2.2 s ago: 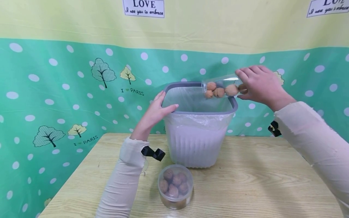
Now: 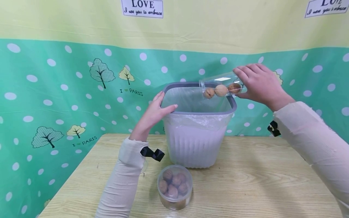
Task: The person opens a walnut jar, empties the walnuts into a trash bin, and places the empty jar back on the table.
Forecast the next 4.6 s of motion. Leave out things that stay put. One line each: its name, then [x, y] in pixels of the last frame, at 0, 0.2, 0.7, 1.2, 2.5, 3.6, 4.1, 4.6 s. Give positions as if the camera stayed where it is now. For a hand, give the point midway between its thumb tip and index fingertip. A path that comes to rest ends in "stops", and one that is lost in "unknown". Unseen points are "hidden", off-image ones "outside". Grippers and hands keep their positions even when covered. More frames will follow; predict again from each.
small batch of walnuts: [221, 91] [221, 91] [213, 94] [215, 92] [214, 91] [215, 92] [214, 94] [202, 97]

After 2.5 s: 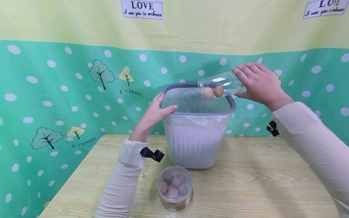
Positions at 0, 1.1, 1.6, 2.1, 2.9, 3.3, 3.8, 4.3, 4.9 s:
tall clear plastic jar: [221, 85] [222, 86] [222, 89] [222, 86] [224, 82] [225, 83] [235, 78] [245, 87] [249, 119]
small batch of walnuts: [213, 92] [214, 92] [214, 95] [201, 97] hidden hidden hidden hidden hidden
right hand: [235, 83] [234, 84] [234, 87] [234, 84] [236, 82] [238, 83] [245, 83] [251, 97] [248, 128]

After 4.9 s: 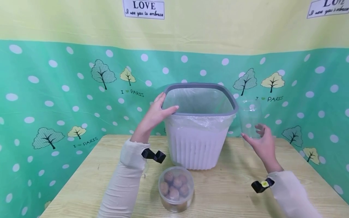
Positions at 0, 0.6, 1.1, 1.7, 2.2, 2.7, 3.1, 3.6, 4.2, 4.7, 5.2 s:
tall clear plastic jar: [251, 119] [250, 139] [248, 142] stops
right hand: [251, 129] [248, 141] [245, 146] [244, 150] [245, 150] [248, 146] [256, 139] [259, 143] [232, 168] [212, 182] [199, 189]

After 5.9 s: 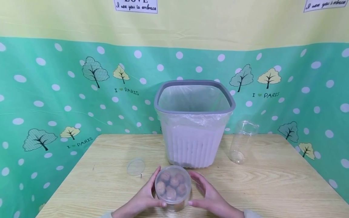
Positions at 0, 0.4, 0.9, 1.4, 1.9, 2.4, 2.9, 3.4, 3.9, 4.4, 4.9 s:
wide lidded jar of walnuts: [173, 188] [173, 188] [173, 187] [173, 188] [175, 185] [176, 182] [178, 177] [186, 172] [194, 170] [192, 169] [191, 169]
left hand: [161, 186] [161, 187] [161, 187] [165, 189] [167, 187] [168, 182] [170, 176] [180, 173] [187, 171] stops
right hand: [188, 187] [184, 185] [180, 183] [177, 183] [179, 181] [180, 181] [184, 175] [191, 172] [199, 170] [196, 170] [196, 170]

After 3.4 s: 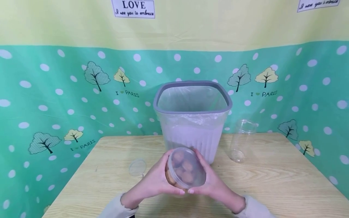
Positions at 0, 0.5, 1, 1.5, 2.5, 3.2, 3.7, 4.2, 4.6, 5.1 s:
wide lidded jar of walnuts: [185, 170] [193, 167] [190, 167] [190, 167] [190, 167] [189, 173] [190, 168] [190, 166] stops
left hand: [179, 171] [186, 169] [185, 169] [185, 169] [183, 168] [184, 173] [184, 169] stops
right hand: [190, 170] [198, 168] [195, 168] [195, 168] [194, 168] [195, 171] [200, 166] stops

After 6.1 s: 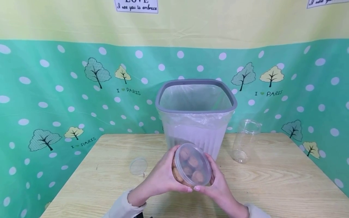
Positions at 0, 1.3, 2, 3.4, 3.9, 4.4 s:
wide lidded jar of walnuts: [191, 166] [189, 174] [189, 179] [190, 164] stops
left hand: [186, 168] [184, 174] [182, 177] [184, 167] stops

